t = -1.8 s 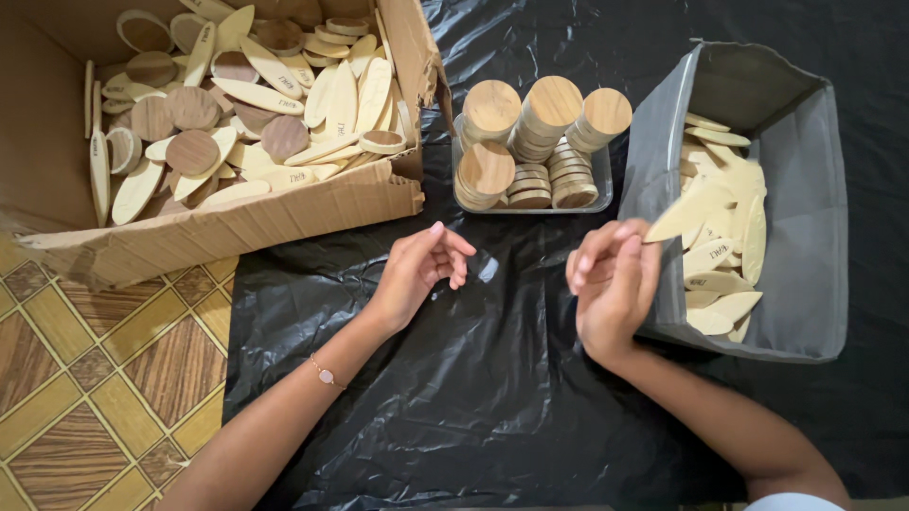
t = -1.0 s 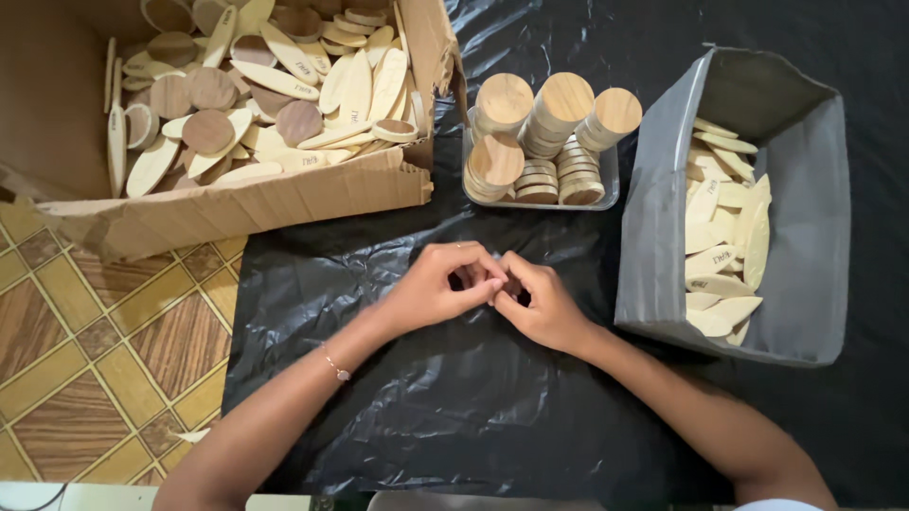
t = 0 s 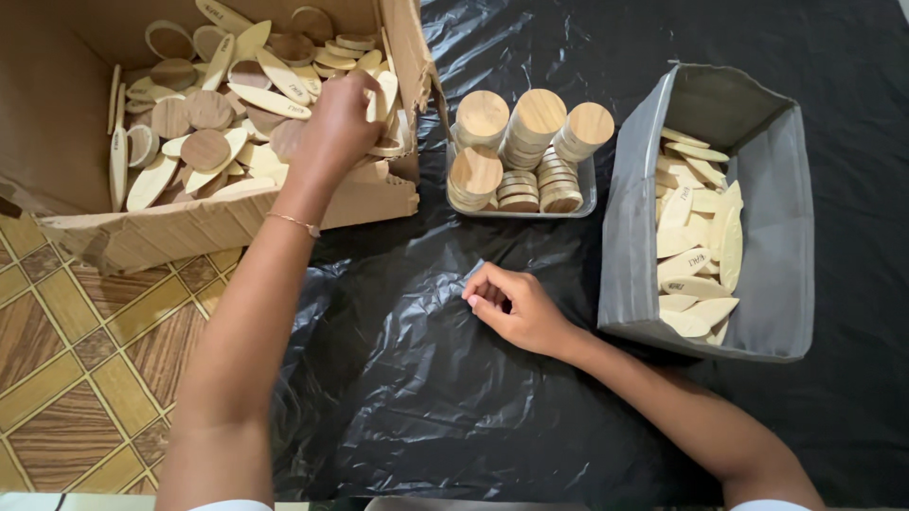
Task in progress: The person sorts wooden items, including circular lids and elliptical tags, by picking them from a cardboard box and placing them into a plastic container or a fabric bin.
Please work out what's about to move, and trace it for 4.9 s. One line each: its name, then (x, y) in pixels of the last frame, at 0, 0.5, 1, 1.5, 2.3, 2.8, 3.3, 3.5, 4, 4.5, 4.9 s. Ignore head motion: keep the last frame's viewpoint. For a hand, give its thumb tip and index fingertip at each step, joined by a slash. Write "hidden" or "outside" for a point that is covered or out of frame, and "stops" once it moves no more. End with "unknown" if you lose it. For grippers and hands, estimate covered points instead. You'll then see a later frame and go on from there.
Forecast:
pale elliptical wooden tag: (351, 102) (334, 72) (476, 248) (477, 246) (470, 260) (486, 258) (480, 244) (486, 243) (471, 266) (457, 284) (712, 292)
left hand: (382, 126)/(380, 97) (358, 78)/(354, 77) (485, 254)/(486, 248) (479, 259)/(482, 248) (472, 246)/(476, 258) (452, 232)/(475, 283) (456, 234)/(478, 260) (463, 240)/(476, 254) (474, 250)/(466, 272) (425, 223)/(446, 277) (421, 224)/(463, 271)
right hand: (471, 298)/(470, 299) (470, 297)/(468, 297) (493, 265)/(494, 293) (496, 259)/(492, 284) (487, 272)/(501, 301) (529, 244)/(516, 285) (516, 250)/(503, 243) (509, 252)/(506, 227) (498, 261)/(490, 256) (468, 319)/(477, 333) (635, 247)/(607, 244)

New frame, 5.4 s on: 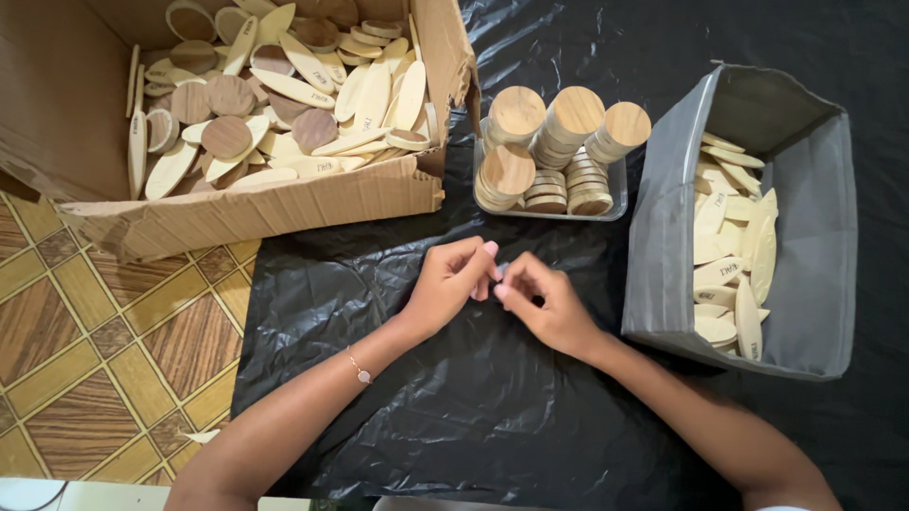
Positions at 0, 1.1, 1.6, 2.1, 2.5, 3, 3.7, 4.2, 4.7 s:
pale elliptical wooden tag: (349, 141) (348, 144) (351, 105) (519, 284) (543, 271) (536, 268) (501, 275) (777, 252) (774, 245)
left hand: (491, 242)/(500, 275) (353, 166)/(359, 163) (342, 145)/(342, 126) (482, 281)/(487, 279) (516, 295)/(533, 289) (519, 288)/(511, 306) (486, 238)/(464, 287) (484, 233)/(478, 289) (514, 276)/(495, 305)
right hand: (503, 282)/(510, 282) (496, 296)/(503, 297) (495, 295)/(502, 296) (509, 300)/(543, 241) (551, 253)/(532, 270) (527, 271)/(527, 273) (514, 296)/(529, 336) (684, 241)/(657, 235) (507, 290)/(506, 315)

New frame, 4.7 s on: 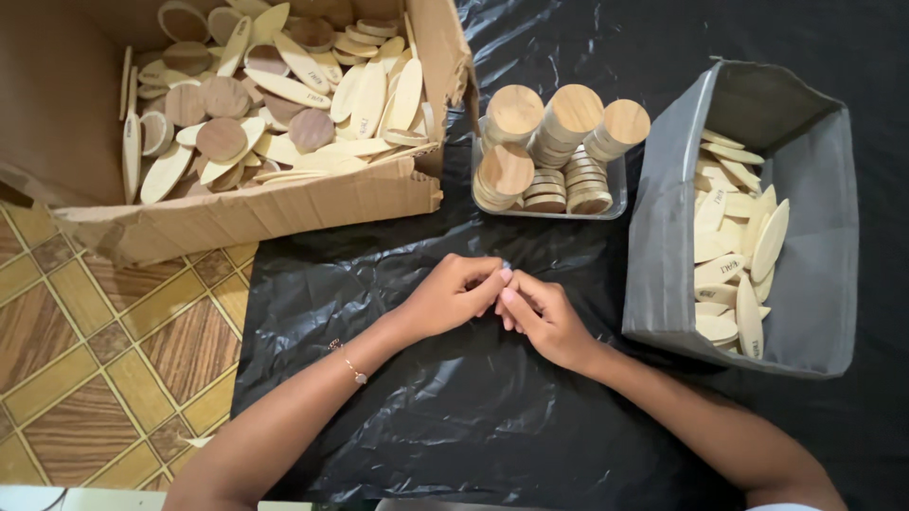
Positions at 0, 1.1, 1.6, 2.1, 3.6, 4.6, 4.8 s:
pale elliptical wooden tag: (330, 162) (330, 154) (319, 118) (532, 259) (523, 272) (515, 264) (510, 264)
left hand: (510, 273)/(491, 303) (358, 172)/(356, 153) (322, 80)/(319, 71) (541, 241)/(543, 221) (518, 269)/(505, 304) (521, 264)/(505, 283) (505, 246)/(506, 274)
right hand: (503, 287)/(503, 313) (495, 300)/(496, 319) (495, 298)/(495, 319) (533, 282)/(500, 295) (573, 240)/(559, 284) (547, 252)/(518, 257) (524, 263)/(517, 258)

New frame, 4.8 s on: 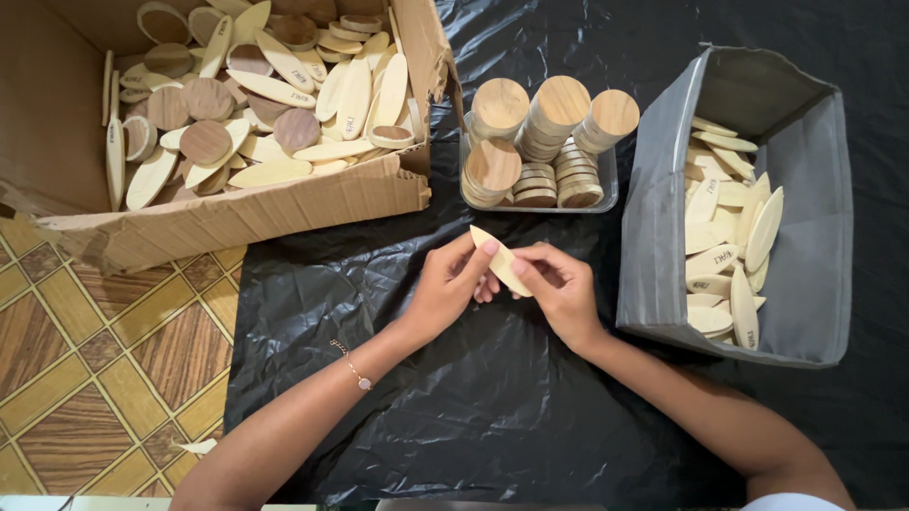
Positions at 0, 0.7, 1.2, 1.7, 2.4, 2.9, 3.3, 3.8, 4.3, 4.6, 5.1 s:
pale elliptical wooden tag: (501, 261) (485, 249) (713, 247) stops
round wooden lid: (297, 131) (297, 131) (297, 131) (297, 131) (305, 131) (468, 259) (503, 259) (508, 272) (510, 278) (507, 279) (503, 281)
left hand: (495, 243)/(497, 271) (473, 235)/(487, 263) (449, 226)/(497, 278) (499, 259)/(492, 289) (322, 153)/(300, 126) (446, 243)/(461, 235) (485, 237)/(509, 282) (501, 269)/(502, 300) (507, 284)/(500, 310) (494, 266)/(504, 300) (498, 269)/(503, 299)
right hand: (515, 260)/(509, 255) (504, 274)/(501, 286) (638, 221)/(618, 250) (501, 285)/(509, 305) (497, 286)/(508, 307) (510, 280)/(504, 267) (518, 259)/(508, 257) (525, 252)/(514, 272) (513, 259)/(516, 276) (509, 260)/(512, 274) (499, 275)/(510, 281)

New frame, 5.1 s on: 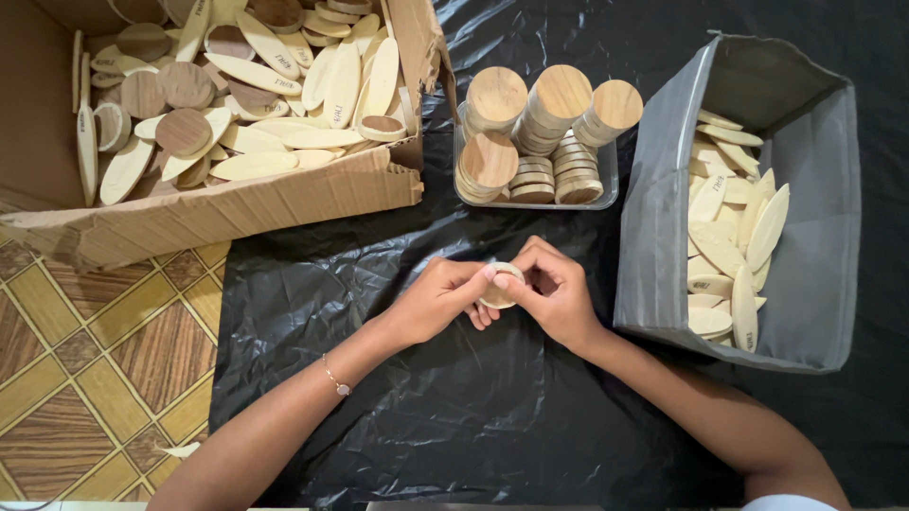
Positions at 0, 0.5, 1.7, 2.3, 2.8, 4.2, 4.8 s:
round wooden lid: (500, 284) (507, 280) (509, 266) (488, 293) (504, 256) (525, 178) (527, 186)
left hand: (495, 271)/(500, 302) (502, 268)/(497, 295) (492, 260)/(507, 228) (501, 271)/(509, 244) (497, 266)/(502, 250) (458, 257)/(445, 186) (459, 260)/(446, 189)
right hand: (496, 277)/(508, 282) (492, 288)/(502, 282) (489, 294)/(517, 237) (488, 304)/(503, 312) (491, 288)/(518, 225) (510, 202)/(540, 169) (503, 212)/(545, 182)

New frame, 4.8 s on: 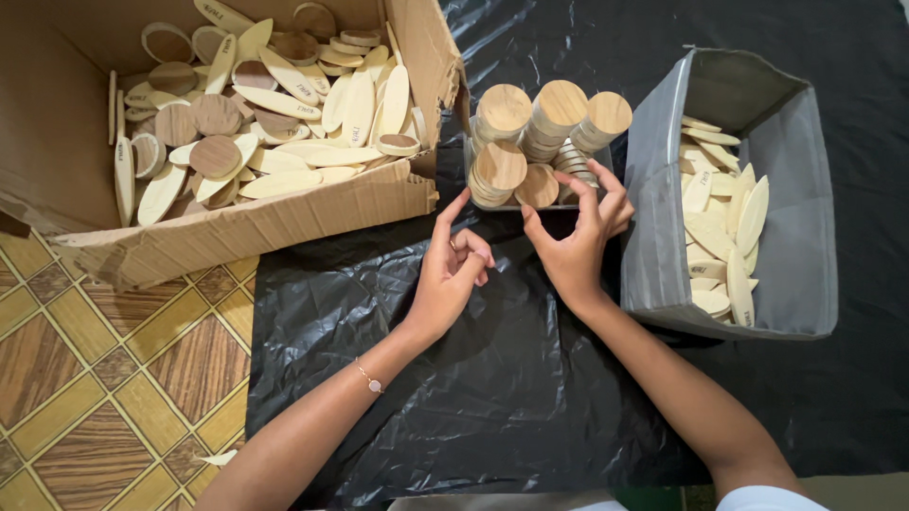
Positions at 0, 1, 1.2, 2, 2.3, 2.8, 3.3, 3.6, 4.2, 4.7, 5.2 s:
round wooden lid: (214, 156) (214, 156) (217, 156) (321, 118) (481, 235) (484, 248) (488, 251) (488, 253) (491, 254) (489, 259) (498, 252)
left hand: (482, 255)/(466, 191) (357, 140)/(342, 118) (245, 116)/(197, 74) (372, 144)/(339, 98) (499, 239)/(506, 231) (467, 246)/(494, 228) (472, 248)/(493, 229) (463, 241)/(493, 231) (479, 247)/(496, 233) (493, 249)/(502, 240) (491, 248)/(497, 260)
right hand: (519, 209)/(555, 179) (467, 313)/(490, 316) (473, 307)/(495, 311) (472, 305)/(491, 312) (501, 264)/(508, 230) (505, 244)/(499, 246) (503, 246)/(499, 251) (503, 248)/(497, 250) (507, 247)/(503, 254) (506, 254)/(506, 261) (514, 241)/(506, 241)

